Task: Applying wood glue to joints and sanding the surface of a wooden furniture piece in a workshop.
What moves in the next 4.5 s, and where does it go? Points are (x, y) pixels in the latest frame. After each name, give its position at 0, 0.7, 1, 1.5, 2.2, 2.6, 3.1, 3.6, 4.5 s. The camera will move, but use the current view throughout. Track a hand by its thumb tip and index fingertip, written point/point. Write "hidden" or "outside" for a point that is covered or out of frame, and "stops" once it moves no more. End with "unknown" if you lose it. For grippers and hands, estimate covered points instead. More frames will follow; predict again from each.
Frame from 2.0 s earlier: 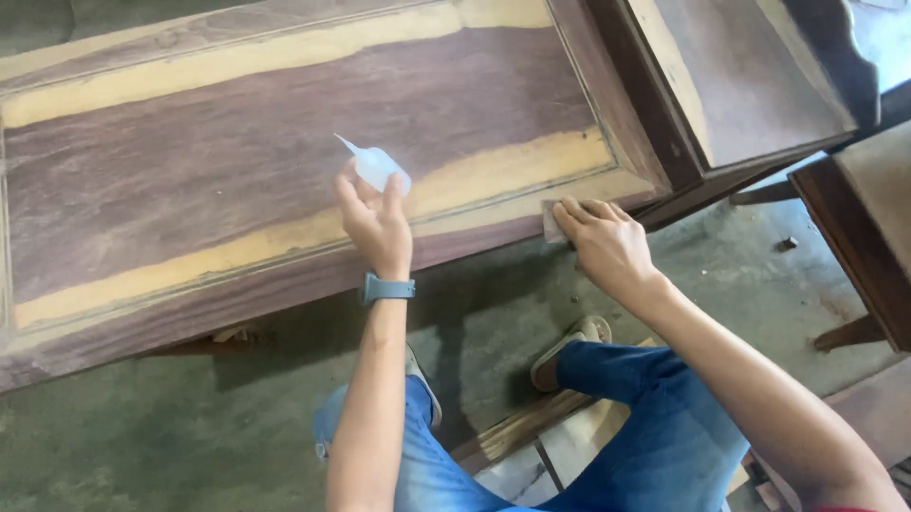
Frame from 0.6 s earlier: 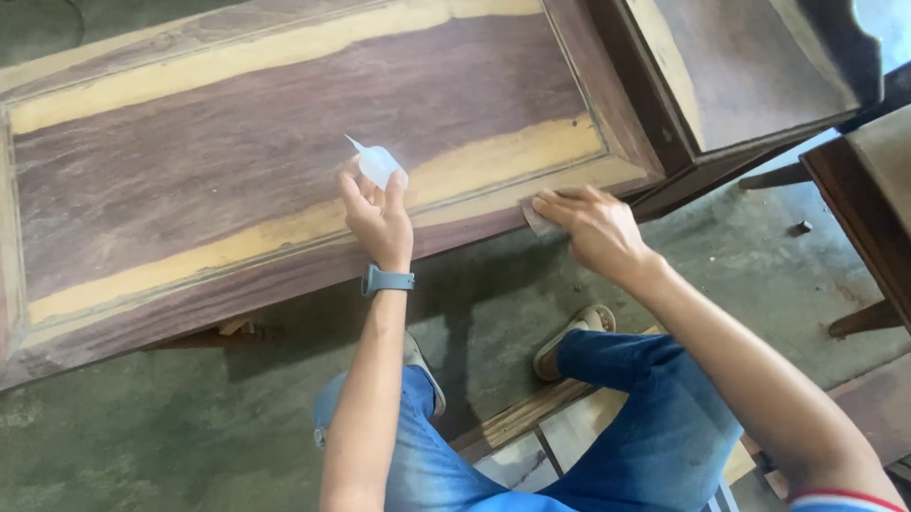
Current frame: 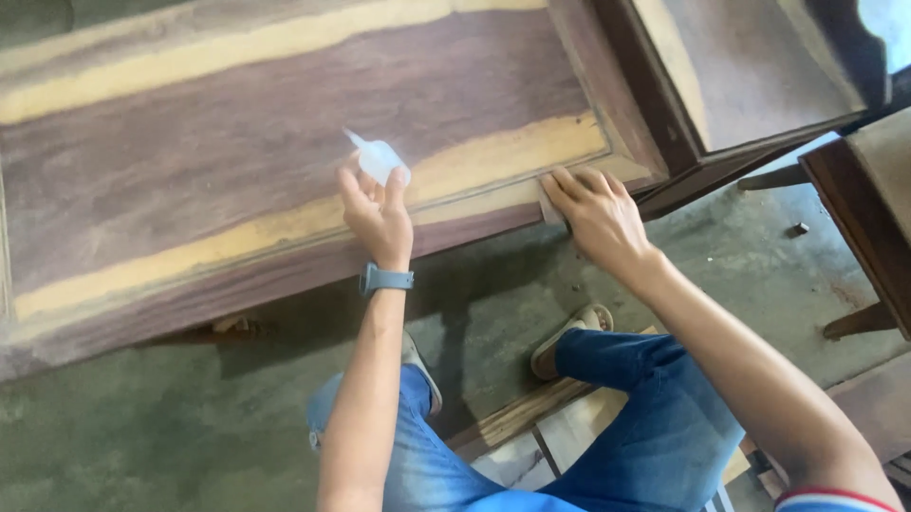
translucent white glue bottle: (382, 162) (385, 158) (384, 164) (393, 161) (413, 166) (435, 174) (440, 174) (467, 169) (484, 172)
brown sandpaper piece: (554, 203) (550, 190) (545, 183) (540, 216) (534, 196) (575, 193) (602, 182) stops
left hand: (399, 168)/(365, 153) (405, 169)/(369, 151) (402, 170)/(366, 153) (412, 168)/(378, 150) (431, 171)/(405, 147) (446, 183)/(435, 154) (441, 187)/(447, 156) (456, 184)/(472, 156) (454, 177)/(477, 165)
right hand: (570, 207)/(547, 186) (566, 202)/(545, 187) (558, 186)/(536, 175) (558, 226)/(536, 206) (555, 202)/(526, 187) (604, 215)/(563, 174) (629, 211)/(595, 164) stops

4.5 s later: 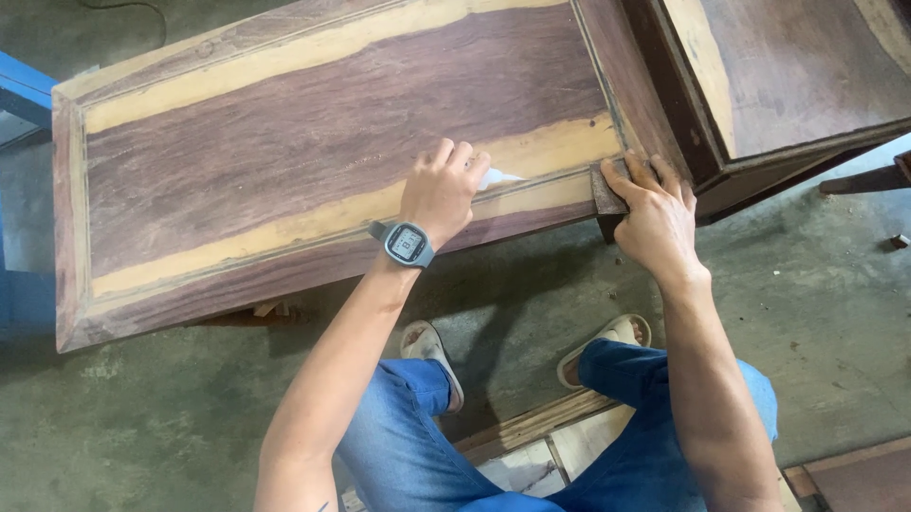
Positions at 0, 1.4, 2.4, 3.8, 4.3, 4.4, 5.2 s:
translucent white glue bottle: (487, 176) (483, 179) (464, 184) (437, 194) (457, 184) (472, 181) (485, 181)
left hand: (457, 181)/(480, 169) (447, 187)/(472, 171) (427, 192)/(452, 176) (403, 201)/(426, 186) (436, 194)/(448, 180) (453, 192)/(464, 175) (447, 190)/(474, 173)

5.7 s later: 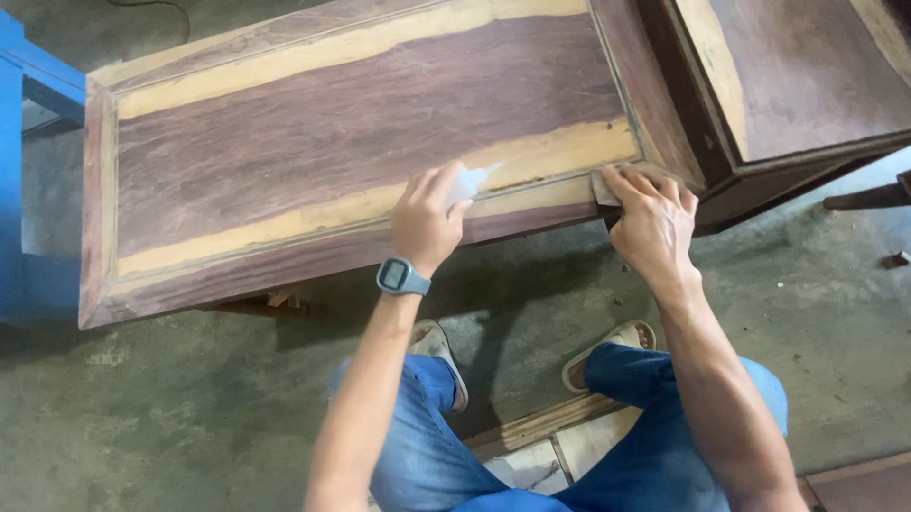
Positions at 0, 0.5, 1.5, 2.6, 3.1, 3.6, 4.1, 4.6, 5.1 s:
translucent white glue bottle: (465, 183) (367, 175) stops
brown sandpaper piece: (608, 188) (524, 217) (545, 189) (498, 170) (524, 204) (533, 161) (542, 179) (529, 196) (533, 165)
left hand: (464, 199)/(461, 167) (383, 178)/(352, 162) (429, 208)/(414, 180) (497, 177)/(500, 176) (528, 208)/(530, 205) (533, 171)/(539, 169) (541, 181)/(550, 183) (522, 212)/(539, 200) (534, 170)/(543, 161)
right hand: (633, 217)/(605, 171) (531, 237)/(515, 215) (542, 195)/(532, 191) (783, 177)/(822, 139) (736, 194)/(786, 144) (714, 201)/(783, 141) (719, 204)/(780, 141) (712, 207)/(779, 136) (713, 210)/(781, 139)

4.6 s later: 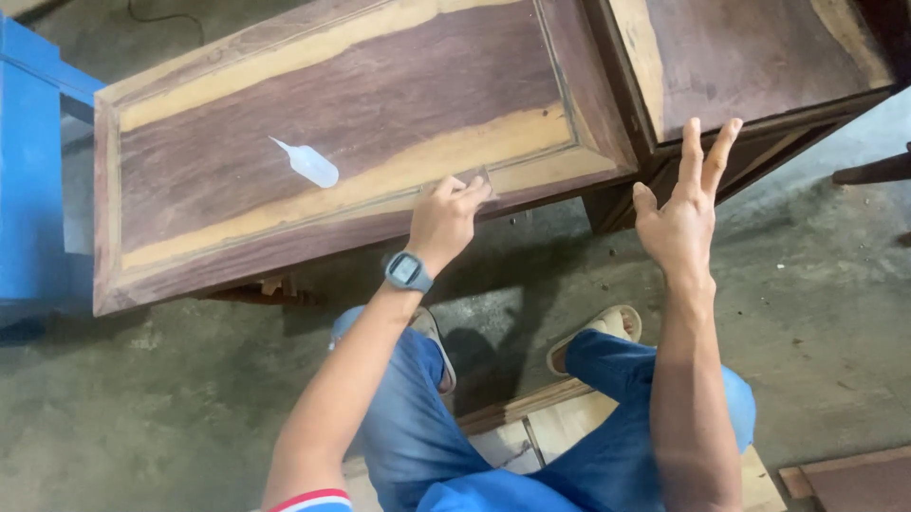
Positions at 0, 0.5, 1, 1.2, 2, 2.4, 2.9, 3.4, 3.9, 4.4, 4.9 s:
brown sandpaper piece: (477, 185) (481, 155) (495, 136) (493, 190) (531, 185) (557, 162) (570, 178) (547, 155) (543, 32) (552, 168) outside
left hand: (470, 201)/(488, 189) (480, 159)/(492, 150) (496, 149)/(506, 144) (486, 200)/(502, 192) (517, 198)/(541, 184) (553, 174)/(561, 176) (557, 195)/(575, 181) (583, 172)/(591, 165) (538, 41)/(555, 29) (542, 172)/(539, 167) (557, 228)/(552, 231)
right hand: (641, 189)/(693, 115) (640, 192)/(692, 118) (643, 193)/(694, 118) (641, 192)/(691, 119) (641, 194)/(689, 123) (642, 192)/(690, 121) (645, 192)/(692, 123) (644, 196)/(692, 123) (645, 195)/(693, 128) (536, 180)/(541, 166) (523, 2)/(532, 18)

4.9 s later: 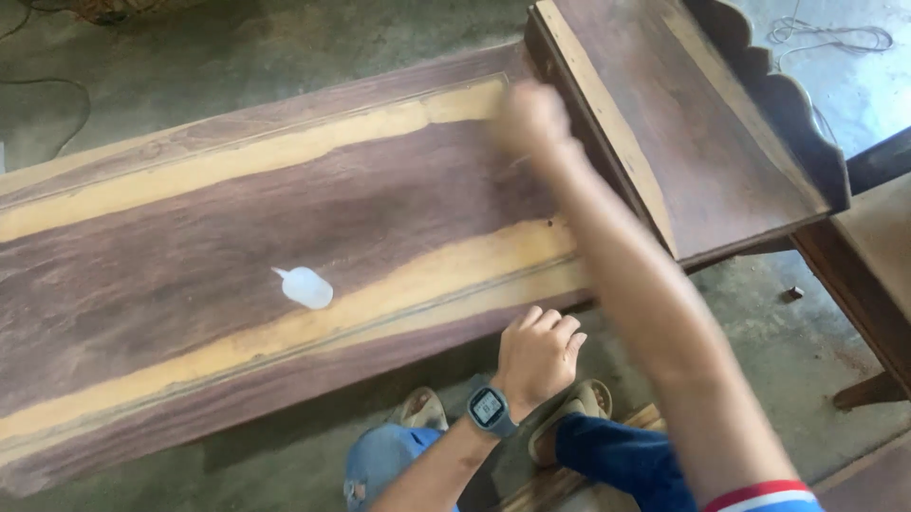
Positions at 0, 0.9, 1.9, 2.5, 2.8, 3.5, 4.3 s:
brown sandpaper piece: (510, 114) (565, 127) hidden (542, 121) (526, 122) (566, 145) (561, 139)
right hand: (510, 117)/(515, 129) (568, 97)/(563, 88) (544, 129)/(548, 139) (549, 131)/(555, 139) (534, 129)/(541, 139) (566, 122)/(563, 113) (570, 129)/(560, 112)

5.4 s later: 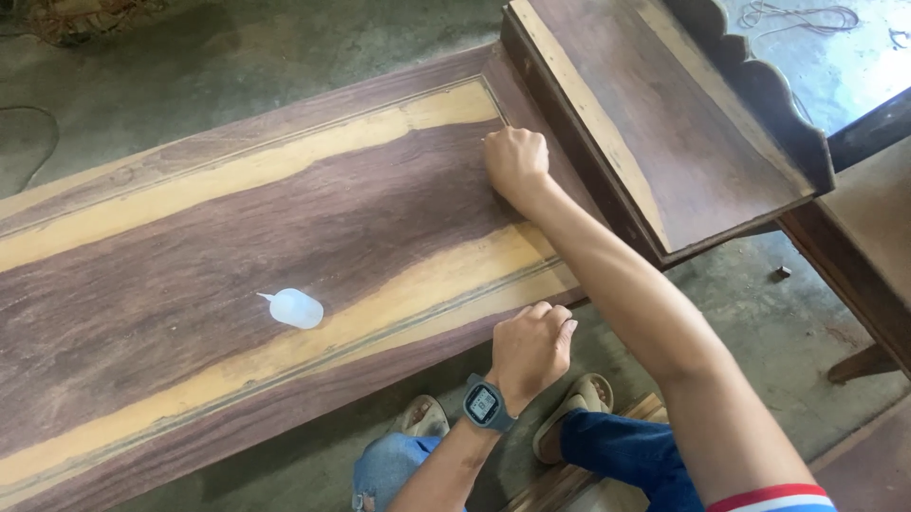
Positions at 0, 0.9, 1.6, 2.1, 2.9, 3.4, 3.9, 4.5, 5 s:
translucent white glue bottle: (295, 307) (291, 302) (465, 160) (461, 151) (473, 145) (473, 148) (480, 150) (487, 153) (488, 160)
brown sandpaper piece: (488, 141) (521, 299) (520, 308) stops
left hand: (571, 322)/(563, 325) (334, 293)/(256, 269) (465, 182)/(470, 147) (441, 159)/(464, 133) (444, 147)/(469, 130) (445, 150)/(467, 133) (451, 151)/(474, 135) (455, 153)/(480, 136) (457, 161)/(483, 143)
right hand: (502, 152)/(503, 159) (526, 328)/(496, 299) stops

